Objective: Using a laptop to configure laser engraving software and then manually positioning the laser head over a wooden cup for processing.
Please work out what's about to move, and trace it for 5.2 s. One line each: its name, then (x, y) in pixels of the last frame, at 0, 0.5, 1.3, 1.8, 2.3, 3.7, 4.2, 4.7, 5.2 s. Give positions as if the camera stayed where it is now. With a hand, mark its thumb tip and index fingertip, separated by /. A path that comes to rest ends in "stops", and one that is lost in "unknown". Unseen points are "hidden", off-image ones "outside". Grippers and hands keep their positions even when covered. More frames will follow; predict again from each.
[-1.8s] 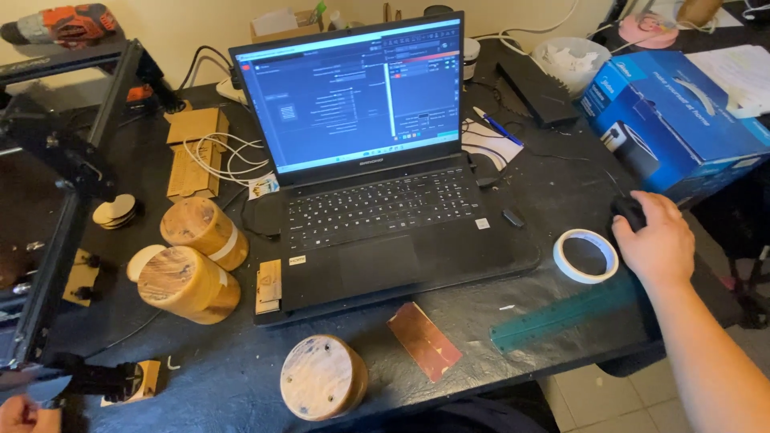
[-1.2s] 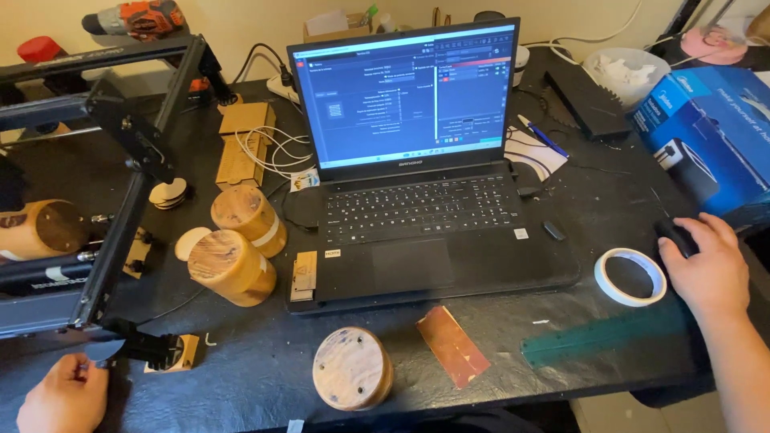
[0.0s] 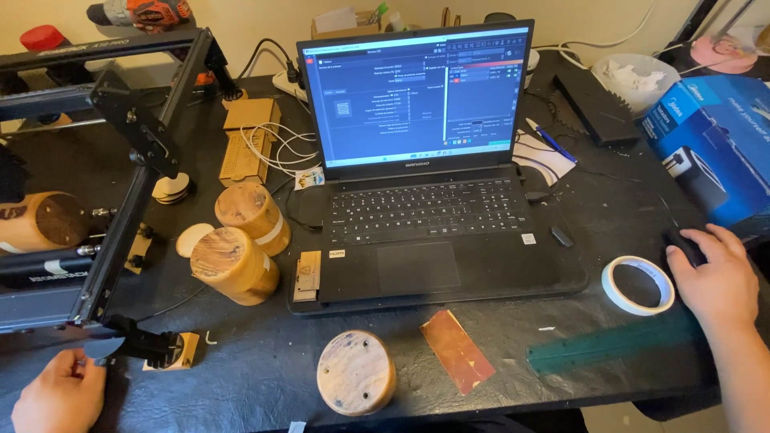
black computer mouse: (686, 248) (686, 245) (689, 249) (699, 267) (699, 267) (699, 267) (699, 267) (684, 249) (689, 250)
left hand: (90, 365)/(88, 368) (91, 363)/(90, 372) (97, 353)/(103, 361) (103, 355)/(106, 358) (105, 351)/(108, 355) (102, 355)/(104, 360) (103, 357)/(108, 364) (100, 357)/(105, 364) (94, 358)/(100, 363)
right hand: (676, 249)/(687, 233) (676, 250)/(694, 227) (680, 248)/(704, 223) (693, 222)/(705, 206) (514, 229)/(507, 219) (516, 224)/(500, 224) (594, 203)/(586, 202) (668, 249)/(684, 228) (678, 249)/(688, 235)

